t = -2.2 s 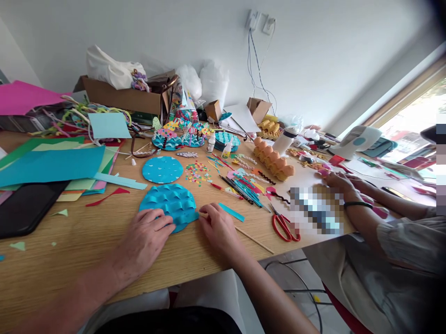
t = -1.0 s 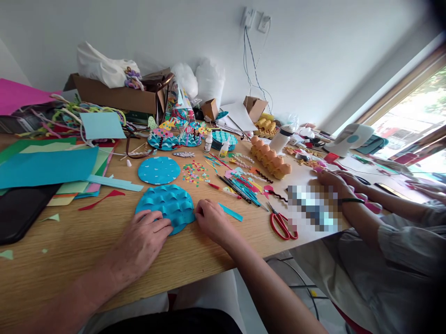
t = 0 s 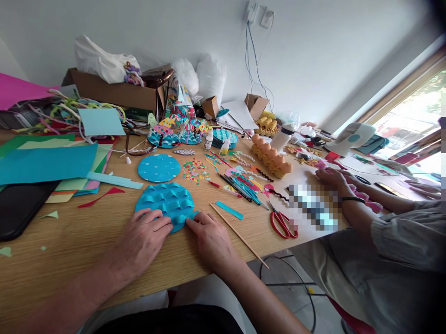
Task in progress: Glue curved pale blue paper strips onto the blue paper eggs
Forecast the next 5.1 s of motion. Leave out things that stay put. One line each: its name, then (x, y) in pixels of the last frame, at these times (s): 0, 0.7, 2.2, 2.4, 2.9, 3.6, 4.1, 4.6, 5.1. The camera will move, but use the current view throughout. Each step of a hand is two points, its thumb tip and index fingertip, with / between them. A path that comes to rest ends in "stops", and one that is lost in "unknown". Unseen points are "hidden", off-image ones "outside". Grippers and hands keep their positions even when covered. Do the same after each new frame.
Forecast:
left hand: (165, 228)/(176, 230) (147, 218)/(159, 218) (148, 228)/(148, 239) (149, 228)/(152, 235) (149, 226)/(152, 234) (150, 229)/(155, 237) (143, 235)/(158, 233) (137, 243)/(157, 234) (135, 245)/(158, 237)
right hand: (195, 229)/(184, 227) (199, 225)/(187, 221) (169, 226)/(172, 228) (174, 222)/(173, 225) (169, 228)/(167, 225) (163, 225)/(164, 229) (165, 225)/(165, 230) (164, 233)/(160, 236) (168, 221)/(164, 223)

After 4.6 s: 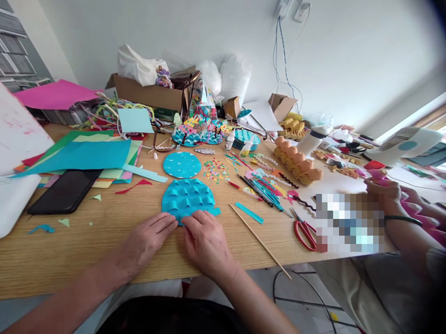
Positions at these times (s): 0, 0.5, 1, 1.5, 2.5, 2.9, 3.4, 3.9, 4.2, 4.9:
left hand: (163, 231)/(179, 226) (160, 233)/(180, 228) (161, 232)/(182, 226) (162, 232)/(181, 225) (161, 229)/(180, 224) (159, 230)/(179, 224) (157, 228)/(176, 224) (156, 229)/(176, 224) stops
right hand: (186, 225)/(182, 228) (191, 215)/(186, 216) (186, 214)/(184, 218) (182, 215)/(183, 216) (184, 213)/(183, 212) (183, 223)/(181, 229) (182, 223)/(177, 227) (185, 224)/(177, 227) (215, 219)/(207, 225) (201, 232)/(195, 220)

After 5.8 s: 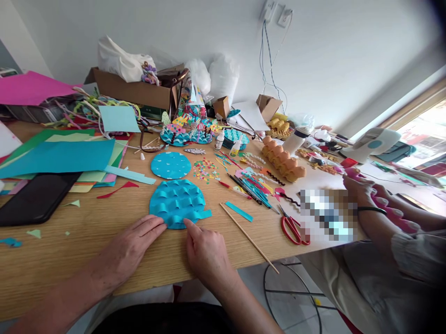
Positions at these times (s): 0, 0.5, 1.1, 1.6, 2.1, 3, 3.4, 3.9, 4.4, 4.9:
left hand: (143, 236)/(167, 227) (143, 236)/(167, 225) (154, 238)/(167, 230) stops
right hand: (190, 235)/(183, 222) (203, 226)/(197, 220) (203, 221)/(195, 223) (200, 223)/(192, 223) (205, 220)/(195, 220) (205, 222)/(194, 219) (203, 220)/(195, 220) (203, 221)/(193, 223) (203, 223)/(193, 223) (206, 219)/(193, 214)

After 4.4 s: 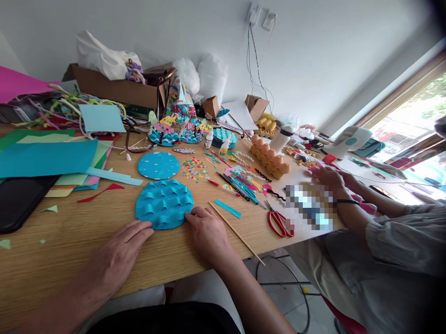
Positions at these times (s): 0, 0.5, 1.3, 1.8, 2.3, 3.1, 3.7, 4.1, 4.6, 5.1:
right hand: (192, 222)/(182, 223) (194, 218)/(181, 214) (178, 232)/(168, 221) (178, 229)/(168, 219) (177, 231)/(167, 222) (191, 219)/(188, 221) (192, 220)/(184, 223) (191, 219)/(181, 220) (189, 219)/(182, 221) (194, 217)/(182, 214)

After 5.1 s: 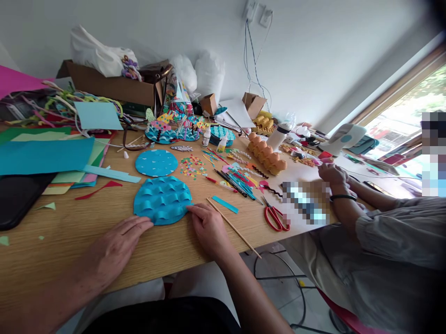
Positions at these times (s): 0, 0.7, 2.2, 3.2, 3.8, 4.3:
blue paper egg with wavy strips: (162, 199) (163, 200) (164, 200) (170, 199) (195, 175) (166, 165)
left hand: (136, 235)/(155, 225) (125, 231)/(135, 222) (119, 212)/(118, 192) (116, 197)/(122, 182) (130, 191)/(136, 182) (140, 177)/(147, 173)
right hand: (192, 213)/(180, 210) (205, 205)/(198, 201) (192, 188)/(191, 181) (199, 189)/(200, 185) (222, 179)/(223, 175) (197, 167)/(200, 162)

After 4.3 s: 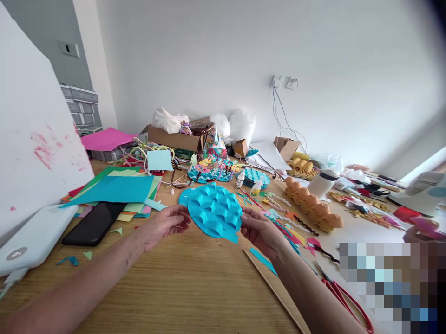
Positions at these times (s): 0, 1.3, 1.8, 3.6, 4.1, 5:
blue paper egg with wavy strips: (214, 212) (165, 175) (125, 181) (168, 153) (227, 157) (220, 197)
left hand: (188, 217)/(192, 213) (172, 245)/(179, 249) (180, 252)/(194, 253) (177, 231)/(184, 230) unknown
right hand: (239, 216)/(240, 209) (183, 179)/(188, 174) (141, 176)/(143, 174) (184, 151)/(190, 149) (245, 158)/(249, 156) (247, 187)/(248, 185)

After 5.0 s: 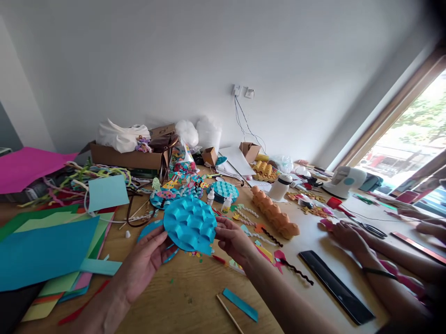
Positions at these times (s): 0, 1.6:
blue paper egg with wavy strips: (190, 225) (139, 251)
right hand: (214, 228)/(215, 220) (238, 190)/(237, 191)

